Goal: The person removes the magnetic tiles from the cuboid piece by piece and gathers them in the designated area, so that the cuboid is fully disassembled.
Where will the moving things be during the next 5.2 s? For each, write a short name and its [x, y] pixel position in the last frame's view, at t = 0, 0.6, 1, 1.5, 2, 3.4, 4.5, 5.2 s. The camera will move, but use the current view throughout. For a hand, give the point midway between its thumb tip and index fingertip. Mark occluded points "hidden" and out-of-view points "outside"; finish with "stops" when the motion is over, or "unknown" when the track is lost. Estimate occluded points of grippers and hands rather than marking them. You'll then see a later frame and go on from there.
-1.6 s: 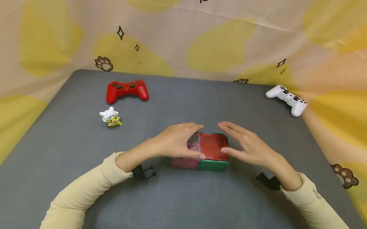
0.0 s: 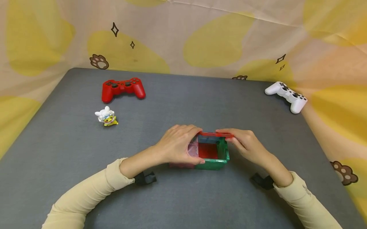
red square magnetic tile: [217, 134] [216, 100] [209, 83] [206, 84] stops
green square magnetic tile: [226, 151] [226, 151] [226, 151] [226, 151] [226, 151] [217, 135] [230, 110] [229, 86]
green square magnetic tile: [211, 165] [211, 165] [211, 165] [211, 165] [211, 165] [205, 152] [200, 134] [200, 134]
blue square magnetic tile: [208, 140] [208, 140] [208, 140] [208, 140] [208, 140] [204, 127] [200, 114] [200, 114]
red square magnetic tile: [208, 152] [208, 152] [208, 152] [208, 152] [208, 152] [203, 139] [201, 124] [201, 124]
pink square magnetic tile: [193, 147] [193, 147] [193, 147] [193, 147] [193, 147] [188, 134] [184, 118] [184, 118]
pink square magnetic tile: [182, 165] [182, 165] hidden hidden hidden [178, 153] [176, 136] [176, 136]
left hand: [201, 146] [201, 147] [201, 148] [202, 148] [201, 148] [194, 135] [190, 118] [190, 117]
right hand: [219, 136] [220, 105] [214, 87] [213, 86] [214, 89] [214, 131] [236, 105] [236, 86]

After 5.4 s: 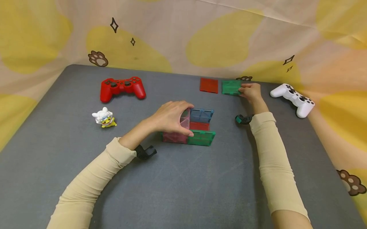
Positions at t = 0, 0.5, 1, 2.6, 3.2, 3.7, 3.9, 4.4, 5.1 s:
green square magnetic tile: [201, 138] [201, 138] [201, 138] [221, 121] [252, 95] [263, 95] [260, 97] [256, 95] [256, 95]
right hand: [239, 87] [240, 87] [223, 113] [225, 127] [256, 96] [269, 96] [267, 97] [264, 96] [249, 85]

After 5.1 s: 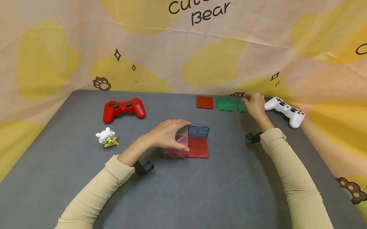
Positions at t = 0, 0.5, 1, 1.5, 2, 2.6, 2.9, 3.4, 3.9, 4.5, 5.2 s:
blue square magnetic tile: [199, 131] [199, 131] [198, 132] [198, 128] [203, 122] stops
red square magnetic tile: [198, 148] [198, 148] [198, 148] [198, 148] [198, 148] [198, 148] [198, 148] [198, 148] [197, 150] [215, 137] [229, 121]
right hand: [241, 98] [207, 128] [205, 130] [204, 127] [210, 120] [210, 118] [212, 119] [203, 148] [199, 148] [222, 132] [236, 118]

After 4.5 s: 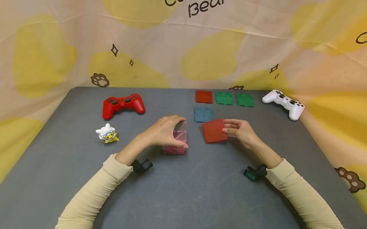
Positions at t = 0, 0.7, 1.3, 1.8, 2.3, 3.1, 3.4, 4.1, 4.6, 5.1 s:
red square magnetic tile: [215, 131] [229, 115] [228, 114] [224, 114] stops
pink square magnetic tile: [180, 132] [180, 132] [180, 132] [180, 132] [172, 131] [174, 128] [179, 120] [249, 106] [253, 116] [252, 116]
left hand: [184, 133] [184, 132] [184, 132] [179, 131] [167, 130] stops
right hand: [221, 126] [236, 112] [234, 112] [213, 113] [181, 130] [183, 126] [187, 120] [254, 108] [259, 116] [259, 117]

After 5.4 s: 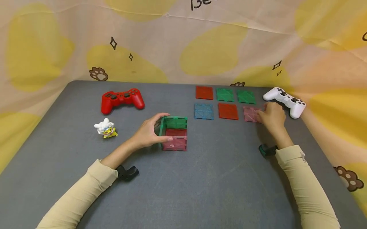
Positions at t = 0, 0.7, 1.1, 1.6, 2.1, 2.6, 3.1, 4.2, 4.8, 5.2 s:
pink square magnetic tile: [175, 144] [175, 142] [176, 139] [190, 132] [206, 135] stops
green square magnetic tile: [175, 123] [175, 123] [175, 123] [175, 123] [175, 123] [175, 123] [175, 123] [178, 118] [192, 103] [225, 119]
right hand: [255, 111] [181, 138] [185, 136] [198, 130] [214, 131] [213, 131] [203, 122] [185, 113] [202, 99] [232, 112]

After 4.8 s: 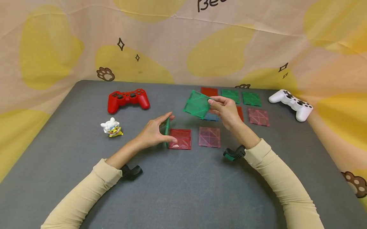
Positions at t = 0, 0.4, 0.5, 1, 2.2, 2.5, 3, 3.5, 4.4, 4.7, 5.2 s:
green square magnetic tile: [198, 104] [230, 121] [236, 125] [240, 137] stops
green square magnetic tile: [167, 131] [167, 130] [167, 130] [166, 130] [166, 131] [164, 131] [161, 134] [162, 125] [176, 117] [174, 121] [175, 128]
crimson square magnetic tile: [180, 139] [180, 139] [180, 139] [180, 139] [180, 139] [181, 139] [181, 139] [187, 128] [204, 114] [228, 115] [267, 129]
left hand: [172, 126] [171, 126] [171, 126] [170, 126] [169, 126] [165, 126] [158, 126] [153, 115] [166, 116] [165, 119] [166, 125]
right hand: [207, 100] [237, 114] [242, 119] [245, 130] [199, 134] [184, 141] [183, 140] [191, 128] [213, 114] [236, 115] [277, 130]

